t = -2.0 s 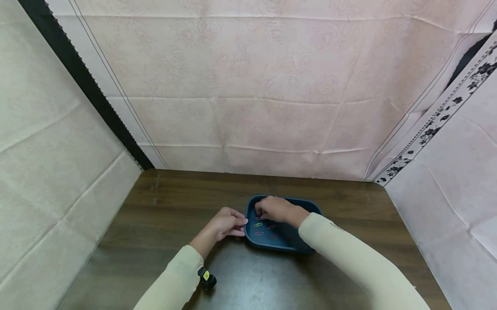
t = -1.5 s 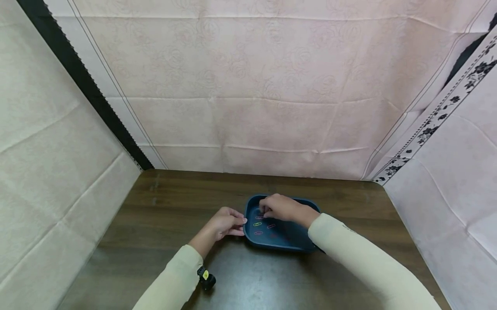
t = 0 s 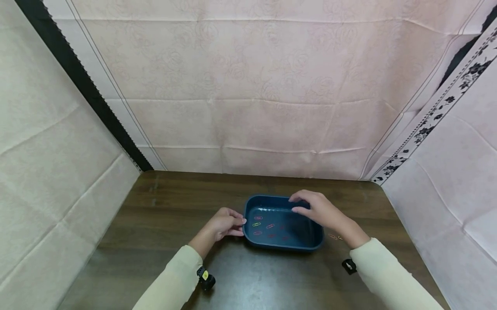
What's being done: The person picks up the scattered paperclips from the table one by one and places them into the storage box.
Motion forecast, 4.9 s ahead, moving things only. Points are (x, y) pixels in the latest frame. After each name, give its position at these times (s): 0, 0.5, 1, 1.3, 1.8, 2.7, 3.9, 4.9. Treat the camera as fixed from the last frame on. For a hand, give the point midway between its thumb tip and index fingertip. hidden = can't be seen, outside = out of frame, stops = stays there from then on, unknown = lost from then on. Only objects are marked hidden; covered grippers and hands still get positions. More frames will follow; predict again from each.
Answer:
right hand: (289, 206) (307, 206) (324, 209) (331, 212) (342, 219) (349, 232) stops

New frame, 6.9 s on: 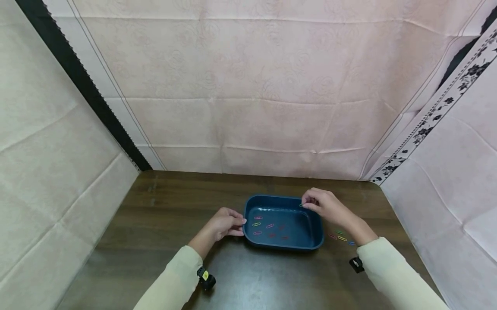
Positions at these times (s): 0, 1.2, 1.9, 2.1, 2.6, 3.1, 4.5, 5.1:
dark green paperclip: (301, 206) (277, 213) (270, 217) stops
right hand: (301, 206) (276, 212) (269, 218) (269, 218) (267, 219) (268, 220) (271, 216) (278, 213)

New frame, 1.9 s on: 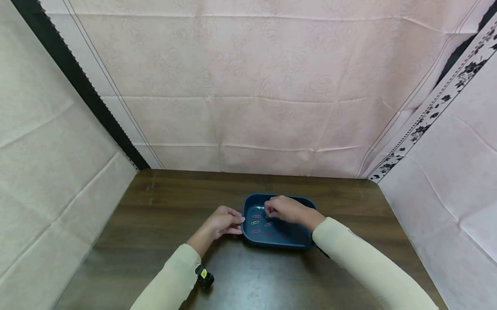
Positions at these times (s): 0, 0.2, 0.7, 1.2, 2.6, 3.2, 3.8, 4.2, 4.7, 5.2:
right hand: (267, 216) (267, 216) (265, 218) (266, 218) (269, 214) (276, 212) (289, 207) (300, 207) (315, 207) (328, 211)

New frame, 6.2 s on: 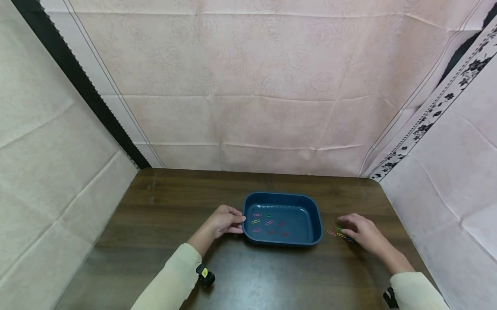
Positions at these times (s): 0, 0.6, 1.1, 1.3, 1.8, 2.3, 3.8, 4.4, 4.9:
green paperclip: (339, 229) (339, 229) (340, 228) (340, 228) (338, 227) (337, 226) (306, 206) (294, 209) (286, 210)
right hand: (338, 225) (338, 228) (338, 228) (339, 228) (338, 228) (338, 225) (307, 207) (293, 208) (286, 210)

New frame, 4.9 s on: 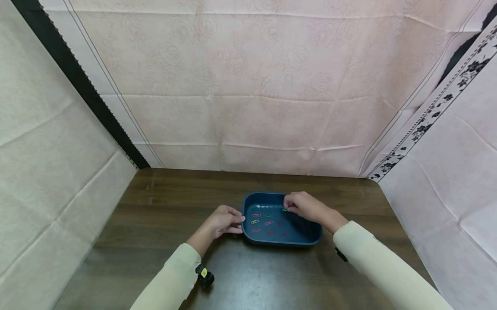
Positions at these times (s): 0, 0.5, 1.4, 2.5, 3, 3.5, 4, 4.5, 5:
right hand: (286, 210) (279, 213) (279, 216) (279, 216) (281, 212) (288, 207) (306, 204) (320, 207) (329, 218)

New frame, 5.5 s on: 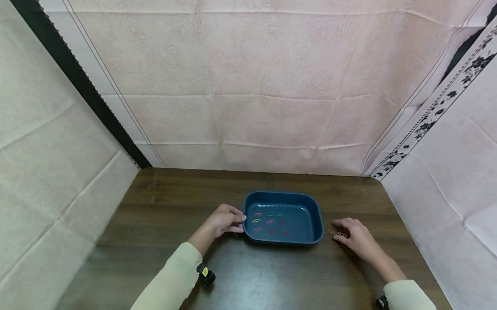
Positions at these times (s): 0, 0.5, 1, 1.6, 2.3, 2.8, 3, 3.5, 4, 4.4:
pink paperclip: (332, 232) (332, 232) (332, 232) (332, 231) (331, 226) (328, 213) (324, 209) (314, 208) (303, 211) (298, 218)
right hand: (331, 229) (329, 232) (330, 232) (330, 232) (331, 226) (328, 213) (325, 210) (314, 208) (304, 212) (299, 218)

